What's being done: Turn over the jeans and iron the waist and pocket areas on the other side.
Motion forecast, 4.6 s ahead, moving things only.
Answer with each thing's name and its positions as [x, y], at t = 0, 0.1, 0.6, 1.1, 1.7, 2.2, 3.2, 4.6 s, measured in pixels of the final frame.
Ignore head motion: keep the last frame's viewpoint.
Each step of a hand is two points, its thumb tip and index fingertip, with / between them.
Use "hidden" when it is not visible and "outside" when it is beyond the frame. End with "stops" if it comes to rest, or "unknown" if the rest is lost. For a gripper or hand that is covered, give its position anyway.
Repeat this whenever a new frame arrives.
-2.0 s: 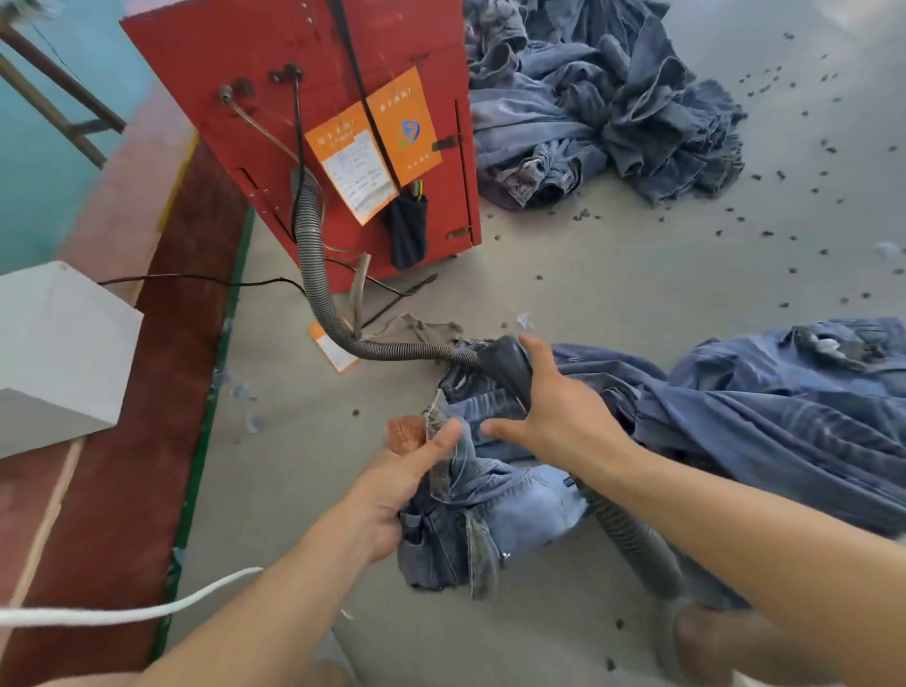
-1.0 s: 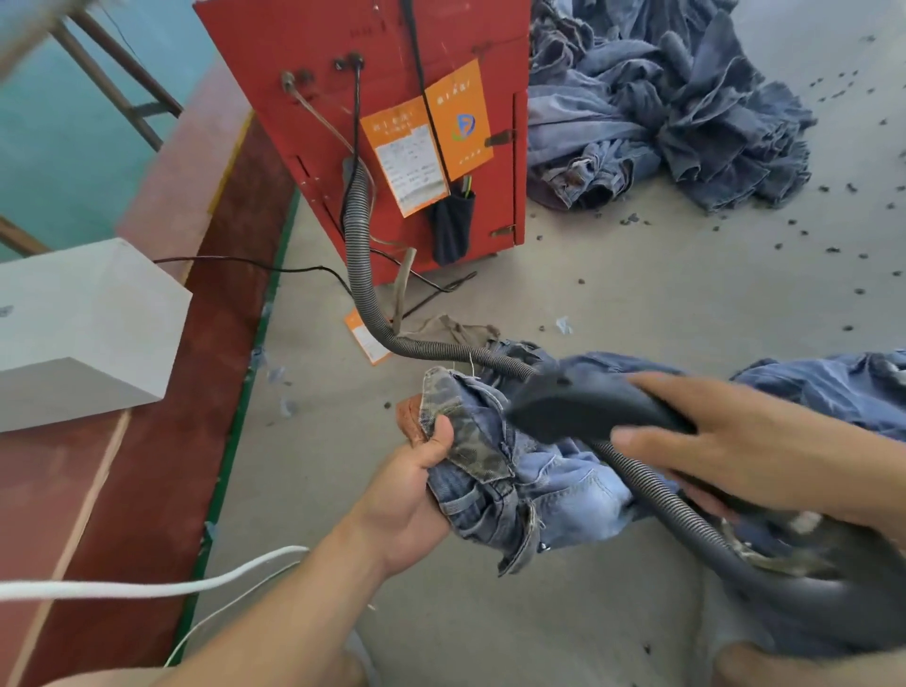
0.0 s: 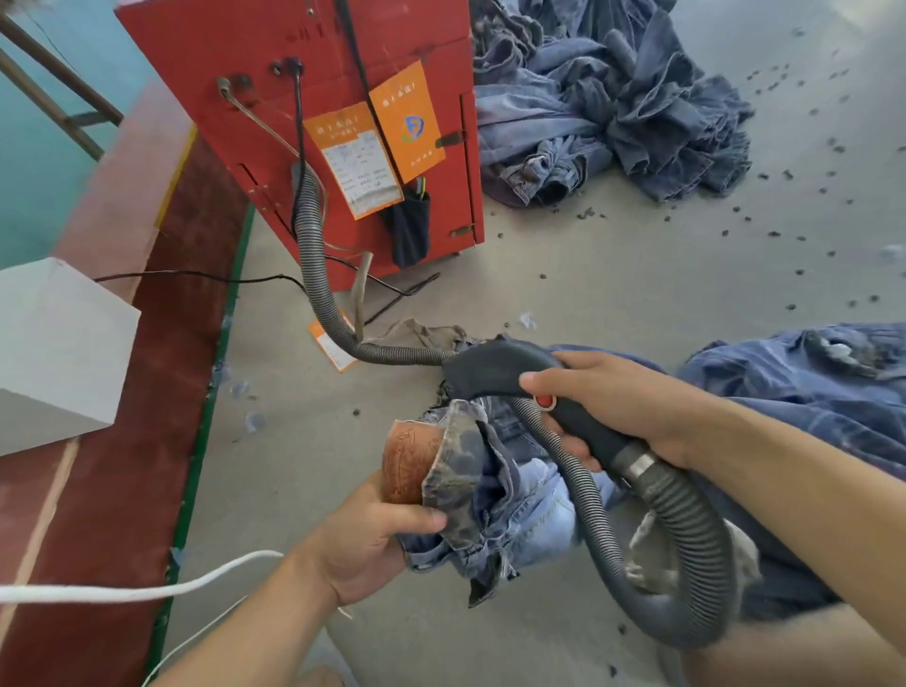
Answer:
blue jeans with brown leather waist patch: [503, 503] [512, 505] [496, 514] [488, 493] [486, 492] [490, 502] stops
black handheld iron head on gray ribbed hose: [517, 368] [531, 357] [566, 303] [553, 414] [530, 418] [525, 408] [552, 357] [534, 390]
left hand: [451, 525]/[477, 477] [437, 489]/[464, 460] [409, 498]/[437, 477] [397, 466]/[423, 458] [408, 488]/[439, 447] [425, 502]/[453, 444] [443, 478]/[449, 439] [448, 483]/[462, 468]
right hand: [522, 387]/[543, 406] [533, 372]/[544, 388] [589, 354]/[589, 304] [552, 437]/[574, 419] [530, 437]/[553, 426] [523, 428]/[544, 424] [556, 389]/[575, 383] [536, 416]/[557, 413]

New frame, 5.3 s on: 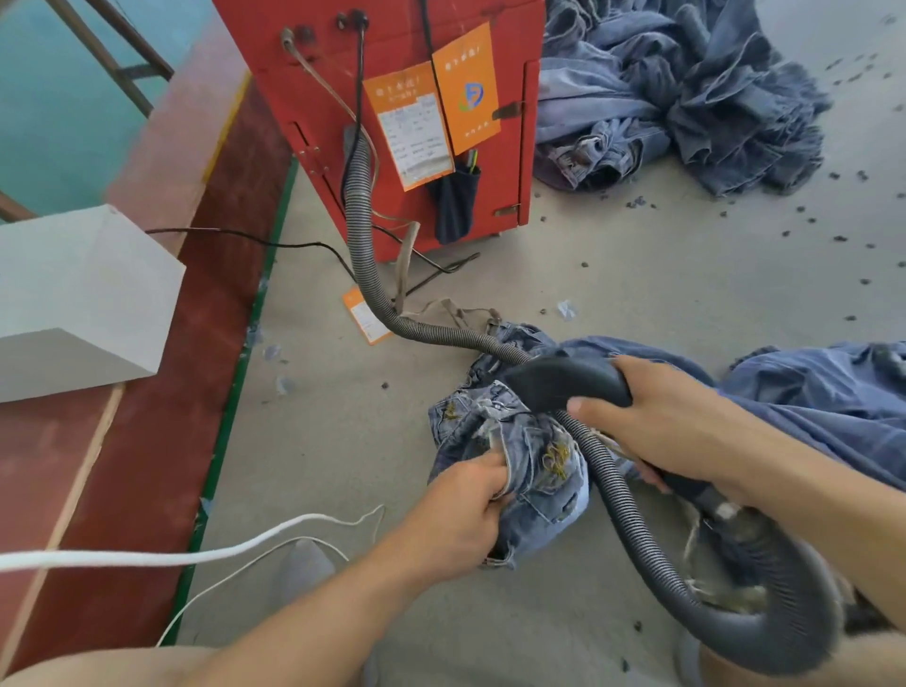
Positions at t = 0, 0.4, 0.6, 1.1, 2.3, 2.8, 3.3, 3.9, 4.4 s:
blue jeans with brown leather waist patch: [535, 482] [538, 489] [529, 519] [528, 518] [527, 533] [536, 482] [522, 467] [508, 438] [518, 436]
black handheld iron head on gray ribbed hose: [573, 382] [582, 374] [619, 342] [608, 403] [631, 361] [638, 318] [650, 332] [641, 359] [647, 322]
left hand: [507, 483]/[532, 473] [514, 506]/[529, 504] [504, 430]/[554, 483] [473, 531]/[510, 490] [467, 486]/[471, 496] [457, 439]/[463, 446] [463, 425]/[459, 408] [437, 346]/[451, 346] [444, 382]/[436, 380]
right hand: [567, 403]/[598, 404] [574, 396]/[602, 398] [615, 370]/[636, 377] [605, 429]/[629, 428] [625, 384]/[652, 386] [636, 345]/[666, 340] [650, 360]/[680, 353] [642, 389]/[660, 371] [677, 333]/[674, 308]

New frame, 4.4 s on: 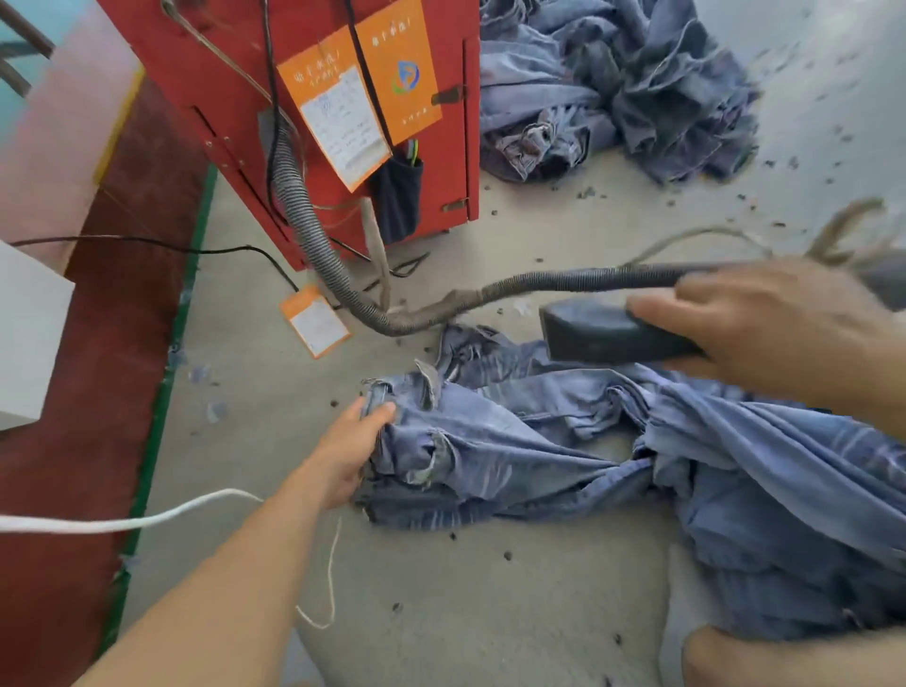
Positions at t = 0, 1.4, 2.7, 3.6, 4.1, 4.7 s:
blue jeans with brown leather waist patch: [481, 453] [481, 569] [468, 507] [468, 501] [484, 516] [496, 529]
black handheld iron head on gray ribbed hose: [616, 331] [540, 506] [533, 359] [537, 467] [555, 480] [510, 477]
left hand: [396, 401]/[388, 398] [424, 515]/[442, 509] [375, 476]/[385, 484] [402, 475]/[406, 476] [383, 453]/[428, 450] [391, 451]/[436, 444]
right hand: [652, 344]/[644, 313] [561, 520]/[545, 475] [545, 392]/[544, 348] [552, 476]/[561, 447] [573, 501]/[571, 461] [531, 489]/[527, 454]

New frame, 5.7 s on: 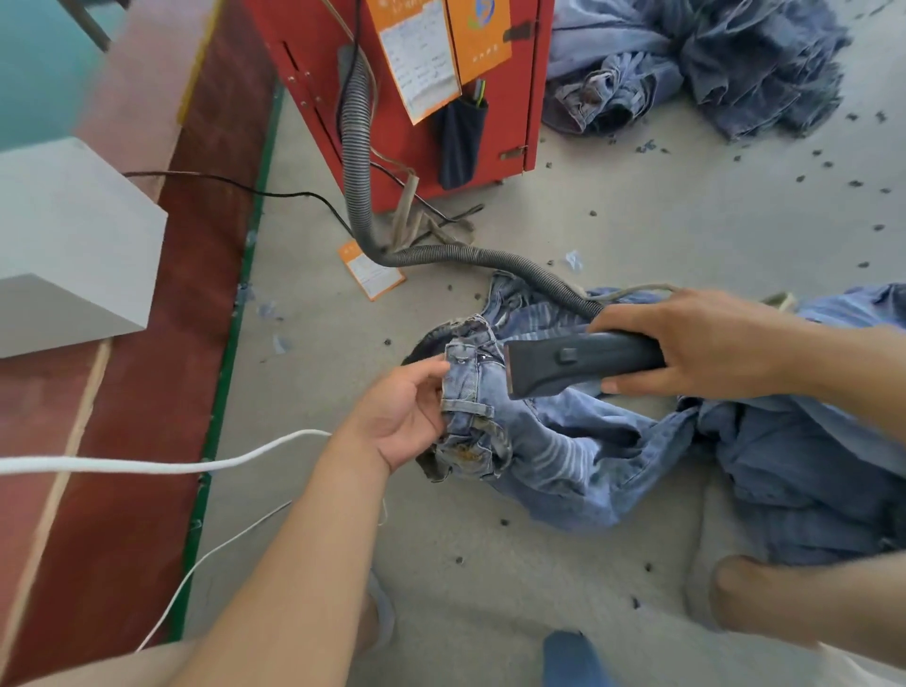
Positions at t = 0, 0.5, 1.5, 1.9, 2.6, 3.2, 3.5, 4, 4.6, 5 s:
blue jeans with brown leather waist patch: [531, 439] [543, 439] [557, 440] [559, 427] [562, 412] [567, 412] stops
black handheld iron head on gray ribbed hose: [583, 360] [592, 338] [597, 325] [605, 289] [580, 304] [607, 296] [608, 268] [595, 299] [620, 309] [605, 310]
left hand: [454, 370]/[480, 362] [443, 353]/[489, 350] [443, 353]/[521, 372] [521, 362]/[546, 378] [518, 346]/[530, 354] [517, 339]/[527, 346] [523, 346]/[542, 351] [519, 332]/[548, 334] [509, 324]/[547, 327] [526, 339]/[553, 329]
right hand: [603, 385]/[592, 345] [604, 366]/[599, 332] [602, 348]/[613, 326] [613, 320]/[624, 302] [584, 331]/[593, 324] [613, 322]/[621, 312] [607, 294]/[632, 292] [594, 322]/[614, 326] [619, 335]/[644, 333] [609, 331]/[623, 329]

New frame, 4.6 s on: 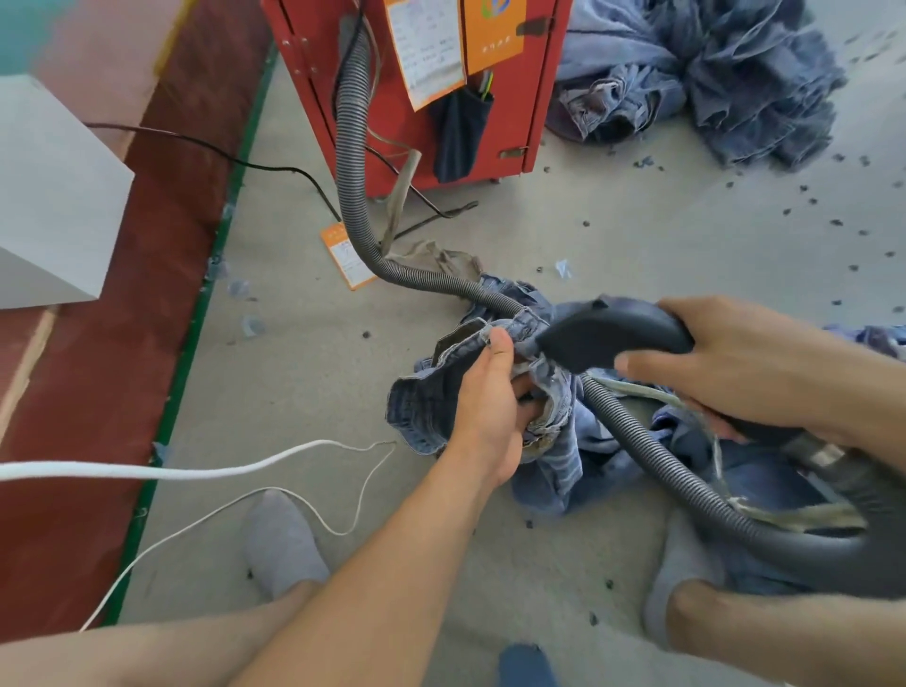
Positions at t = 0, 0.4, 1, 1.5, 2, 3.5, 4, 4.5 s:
blue jeans with brown leather waist patch: [552, 432] [555, 430] [552, 424] [566, 426] [570, 426] [573, 436] [573, 428] [558, 409]
black handheld iron head on gray ribbed hose: [617, 331] [602, 331] [636, 306] [617, 271] [619, 271] [600, 277] [587, 290] [660, 246]
left hand: [499, 333]/[537, 339] [514, 349]/[542, 341] [540, 363]/[541, 342] [559, 384]/[573, 368] [559, 373]/[567, 373] [573, 329]/[569, 369] [565, 362]/[579, 364] [515, 332]/[548, 342]
right hand: [614, 359]/[639, 359] [605, 354]/[619, 352] [639, 334]/[650, 322] [615, 300]/[635, 288] [617, 299]/[629, 292] [559, 364]/[584, 334] [587, 327]/[588, 339] [656, 283]/[665, 167]

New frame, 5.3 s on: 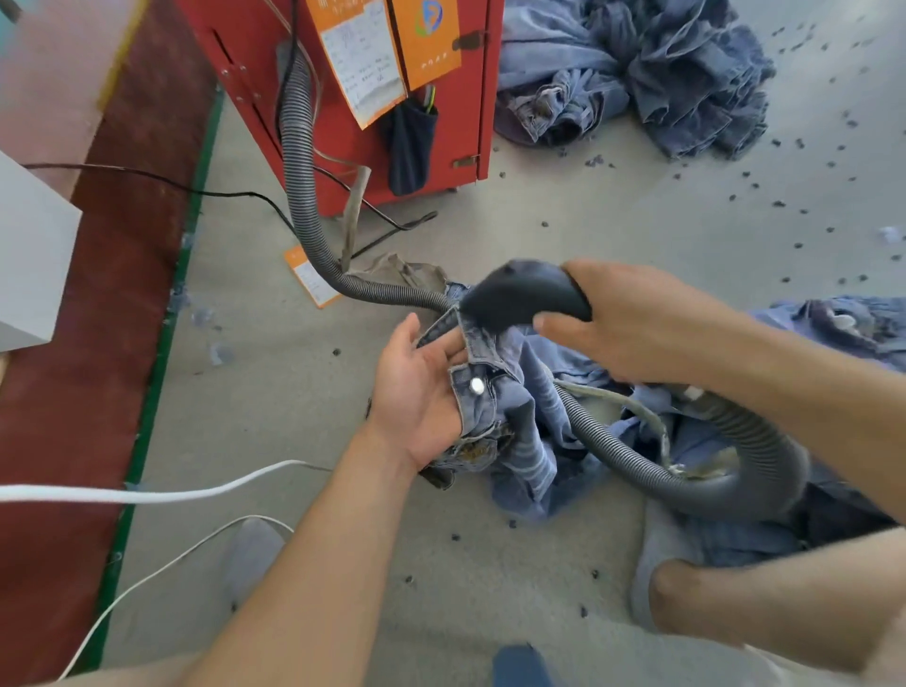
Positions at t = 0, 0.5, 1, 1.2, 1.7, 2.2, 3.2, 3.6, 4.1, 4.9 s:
blue jeans with brown leather waist patch: [517, 411] [504, 418] [519, 410] [521, 414] [529, 419] [526, 401] [506, 420] [507, 409] [463, 355] [582, 425]
black handheld iron head on gray ribbed hose: [531, 293] [566, 298] [583, 272] [586, 267] [559, 277] [576, 276] [611, 261] [598, 252] [595, 267] [592, 265]
left hand: [430, 316]/[505, 329] [458, 368]/[479, 351] [471, 361]/[482, 344] [484, 367]/[475, 355] [510, 378]/[523, 342] [495, 363]/[498, 311] [467, 408]/[478, 397] [518, 415]/[506, 399] [547, 349]/[564, 332] [579, 353]/[580, 348]
right hand: [543, 314]/[562, 307] [576, 322]/[600, 318] [593, 304]/[608, 298] [595, 299]/[610, 292] [568, 304]/[591, 292] [584, 298]/[618, 291] [619, 291]/[645, 294] [606, 282]/[628, 278] [543, 300]/[573, 320] [584, 304]/[583, 313]

